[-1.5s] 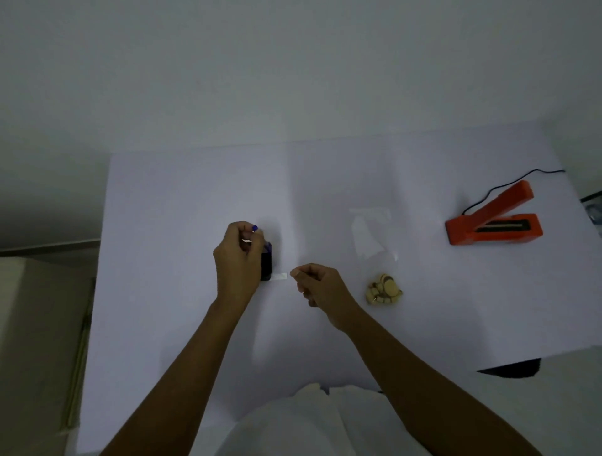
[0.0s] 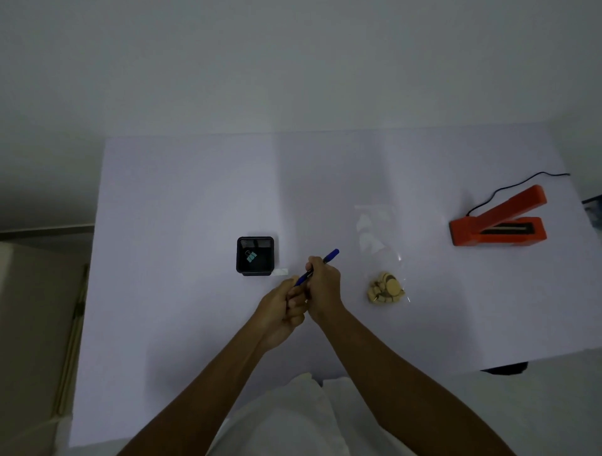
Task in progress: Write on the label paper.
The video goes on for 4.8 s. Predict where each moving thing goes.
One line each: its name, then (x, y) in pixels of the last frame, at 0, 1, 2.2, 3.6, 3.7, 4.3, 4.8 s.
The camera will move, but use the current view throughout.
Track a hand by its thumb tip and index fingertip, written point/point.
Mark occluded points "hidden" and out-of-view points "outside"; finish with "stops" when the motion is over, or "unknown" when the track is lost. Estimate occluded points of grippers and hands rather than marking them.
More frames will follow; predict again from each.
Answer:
blue marker pen: (317, 267) (334, 269) (316, 278) (324, 268) (323, 267) (310, 265) (303, 263)
small blue pen cap: (300, 281) (258, 306) (259, 308) hidden hidden hidden hidden
black mesh pen holder: (255, 256) (255, 256) (246, 245) (236, 252) stops
left hand: (295, 278)/(295, 296) (256, 307)/(254, 314) (247, 266)/(233, 234) (289, 275)/(279, 279) (288, 274)/(280, 279) (287, 270)/(291, 276) (277, 277)/(283, 281)
right hand: (308, 264)/(308, 272) (324, 263)/(319, 277) (306, 274)/(303, 289) (313, 265)/(308, 267) (311, 264)/(307, 266) (298, 251)/(290, 264) (288, 251)/(280, 263)

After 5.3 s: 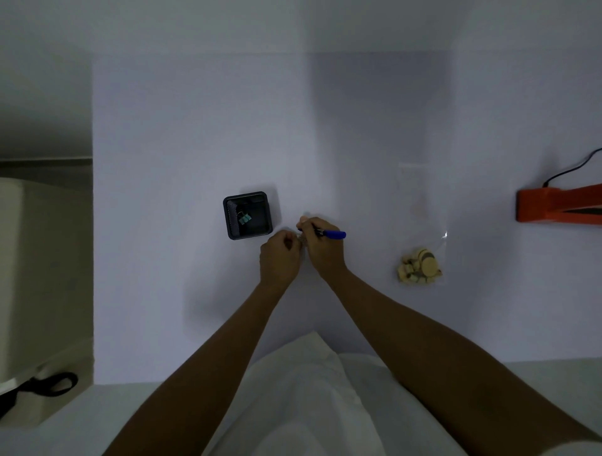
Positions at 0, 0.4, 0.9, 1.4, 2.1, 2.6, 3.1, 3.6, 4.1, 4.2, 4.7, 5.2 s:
right hand: (306, 222)/(299, 231) (308, 219)/(300, 238) (309, 227)/(312, 250) (308, 226)/(312, 249) (310, 226)/(313, 248) (306, 227)/(308, 249) (306, 228)/(308, 250) (308, 228)/(310, 250) (314, 227)/(317, 249) (315, 227)/(318, 248) (308, 231)/(310, 253) (310, 231)/(312, 253)

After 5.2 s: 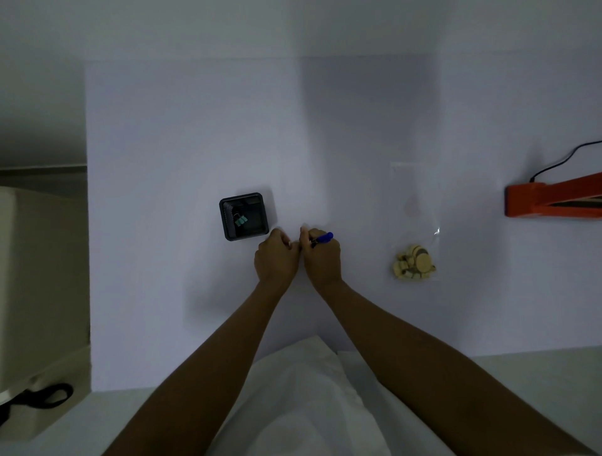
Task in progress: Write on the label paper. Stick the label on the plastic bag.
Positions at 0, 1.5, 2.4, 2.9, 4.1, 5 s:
blue marker pen: (319, 241) (338, 251) (334, 284) (330, 284) (358, 295) (223, 219)
small blue pen cap: hidden hidden (265, 286) (280, 290) hidden hidden
left hand: (295, 240)/(288, 247) (295, 248)/(290, 255) (275, 294)/(263, 272) (285, 296)/(278, 286) (306, 321)/(316, 307) (207, 198)/(207, 208)
right hand: (306, 231)/(309, 253) (321, 234)/(319, 254) (312, 274)/(307, 284) (309, 264)/(298, 282) (331, 256)/(323, 295) (317, 251)/(313, 259)

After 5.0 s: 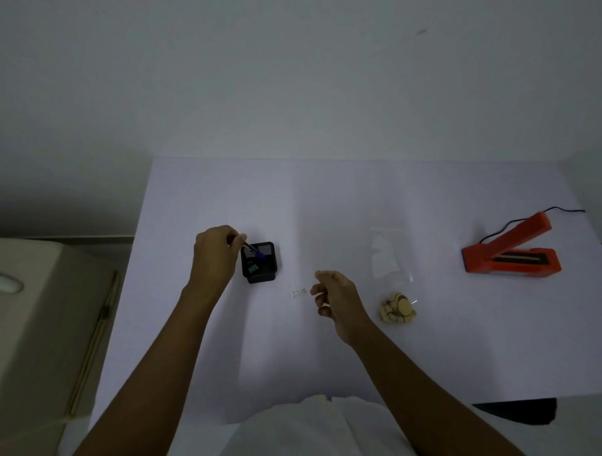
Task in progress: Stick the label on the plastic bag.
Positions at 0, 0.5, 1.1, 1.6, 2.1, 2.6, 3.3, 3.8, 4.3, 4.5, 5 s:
blue marker pen: (250, 247) (248, 250) (251, 250) (250, 250) (250, 196) stops
black mesh pen holder: (260, 261) (260, 261) (260, 261) (259, 261) (261, 209) stops
left hand: (241, 232)/(238, 241) (248, 250)/(244, 252) (281, 264)/(281, 260) (254, 260)/(253, 258) (248, 196)/(254, 205) (256, 242)/(255, 245) (286, 296)/(284, 290) (287, 298)/(286, 293) (289, 292)/(286, 289) (290, 290)/(290, 289) (293, 288)/(296, 289)
right hand: (316, 275)/(314, 281) (310, 280)/(307, 286) (311, 287)/(308, 290) (281, 269)/(280, 261) (277, 221)/(266, 210) (290, 254)/(285, 249) (301, 298)/(298, 292) (292, 299)/(293, 293) (293, 293)/(297, 290) (295, 288)/(300, 284) (300, 286)/(305, 281)

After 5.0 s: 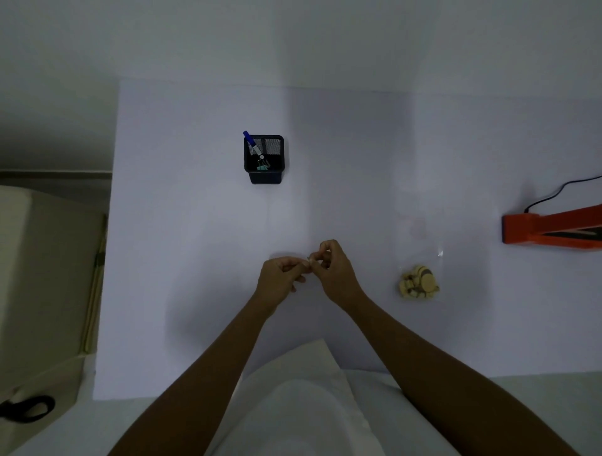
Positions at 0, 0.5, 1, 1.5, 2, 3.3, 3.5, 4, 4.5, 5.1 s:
small white sticker label: (310, 261) (313, 260) (339, 259) (364, 276) (411, 274) (424, 243) (422, 243) stops
left hand: (305, 264)/(308, 264) (296, 264)/(303, 272) (289, 265)/(292, 271) (342, 279)/(351, 276) (399, 276)/(401, 273) (418, 244)/(415, 244) (416, 244)/(414, 242) (413, 245)/(409, 242) (412, 244)/(411, 246) (413, 244)/(412, 247)
right hand: (313, 260)/(319, 255) (316, 260)/(321, 259) (345, 261)/(349, 256) (362, 274)/(367, 270) (439, 284)/(437, 281) (433, 247)/(431, 249) (430, 246)/(430, 249) (425, 246)/(427, 249) (425, 248)/(428, 252) (424, 246)/(433, 253)

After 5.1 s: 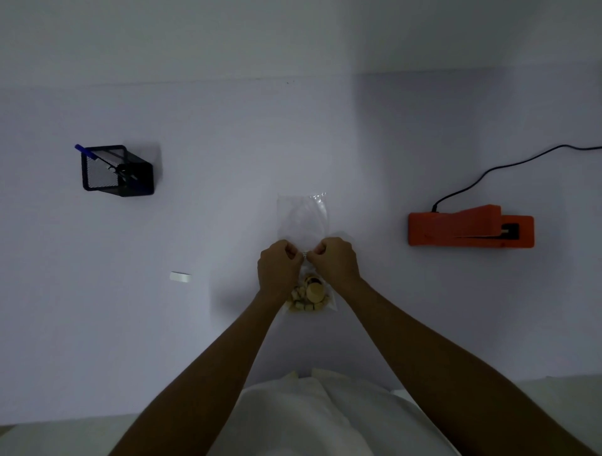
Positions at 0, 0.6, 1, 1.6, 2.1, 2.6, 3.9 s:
small white sticker label: (305, 256) (304, 257) (303, 256) (306, 255) (307, 255) (288, 183) (288, 183)
left hand: (298, 254)/(296, 257) (297, 254)/(285, 254) (296, 252)/(286, 257) (298, 250)/(287, 255) (305, 250)/(286, 253) (282, 271)/(270, 275) (276, 245)/(261, 239)
right hand: (311, 255)/(318, 262) (309, 253)/(326, 255) (307, 252)/(325, 258) (307, 253)/(323, 258) (313, 252)/(325, 259) (334, 268)/(342, 271) (326, 247)/(330, 238)

